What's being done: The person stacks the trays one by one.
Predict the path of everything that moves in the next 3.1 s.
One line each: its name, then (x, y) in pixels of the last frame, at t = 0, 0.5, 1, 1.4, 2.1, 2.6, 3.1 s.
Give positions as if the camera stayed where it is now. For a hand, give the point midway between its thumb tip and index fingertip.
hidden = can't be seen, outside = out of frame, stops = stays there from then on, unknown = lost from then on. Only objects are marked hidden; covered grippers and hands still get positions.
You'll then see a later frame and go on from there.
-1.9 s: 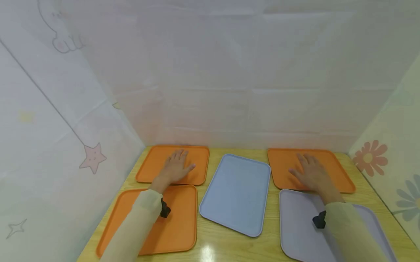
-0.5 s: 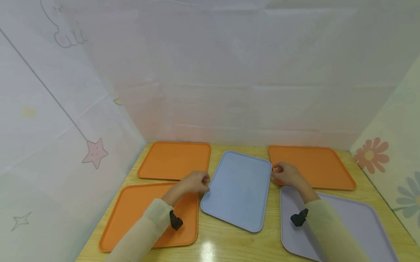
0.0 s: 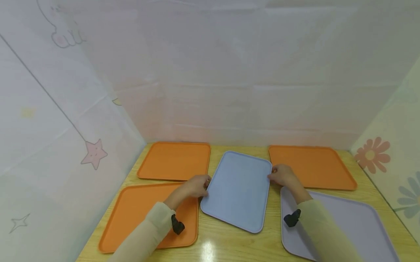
left hand: (204, 188) (205, 193) (208, 195) stops
right hand: (265, 175) (262, 175) (261, 170) (261, 169) (289, 175) (312, 183) (341, 194)

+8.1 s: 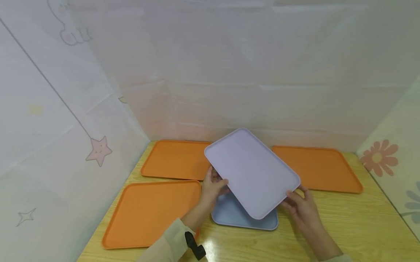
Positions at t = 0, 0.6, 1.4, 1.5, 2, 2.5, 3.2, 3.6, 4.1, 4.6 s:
lavender tray: (252, 172) (248, 171) (252, 190) (252, 189) (251, 188) (249, 187) (248, 188) stops
right hand: (285, 188) (279, 191) (276, 178) (276, 178) (275, 176) (274, 177) (272, 177) (271, 179) (269, 180) (266, 179)

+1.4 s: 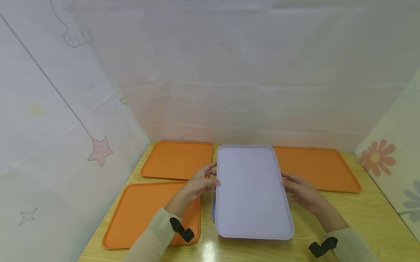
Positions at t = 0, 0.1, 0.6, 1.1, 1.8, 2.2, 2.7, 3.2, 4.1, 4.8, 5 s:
left hand: (214, 172) (214, 172) (214, 170) (215, 171) (215, 172) (215, 173) (215, 173) (214, 174) (214, 179) stops
right hand: (275, 178) (275, 178) (274, 176) (273, 177) (271, 177) (270, 179) stops

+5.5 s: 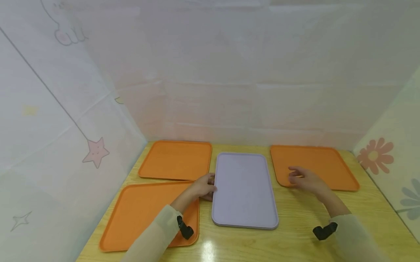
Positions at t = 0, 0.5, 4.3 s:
right hand: (283, 173) (307, 169) (353, 175)

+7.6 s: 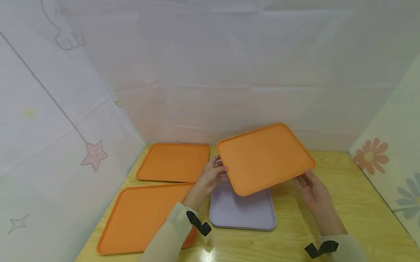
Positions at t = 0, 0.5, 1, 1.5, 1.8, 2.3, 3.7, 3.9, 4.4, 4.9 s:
orange tray: (264, 158) (257, 158) (254, 159) (252, 168) (247, 177) (242, 184) (241, 189) stops
left hand: (221, 161) (218, 165) (215, 170) (203, 167) (206, 164) (207, 169) (208, 177) (209, 177) (193, 177) (152, 182)
right hand: (299, 168) (273, 172) (273, 174) (276, 172) (274, 175) (267, 175) (261, 181) stops

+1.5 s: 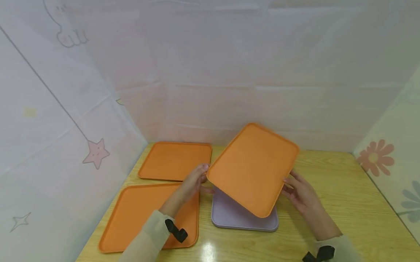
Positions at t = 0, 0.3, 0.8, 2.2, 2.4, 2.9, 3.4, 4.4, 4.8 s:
orange tray: (255, 168) (249, 177) (244, 184) (243, 189) stops
left hand: (205, 167) (208, 164) (209, 169) (210, 177) (210, 176) (194, 176) (154, 181) (122, 193) (120, 197)
right hand: (279, 173) (276, 175) (269, 176) (263, 181) stops

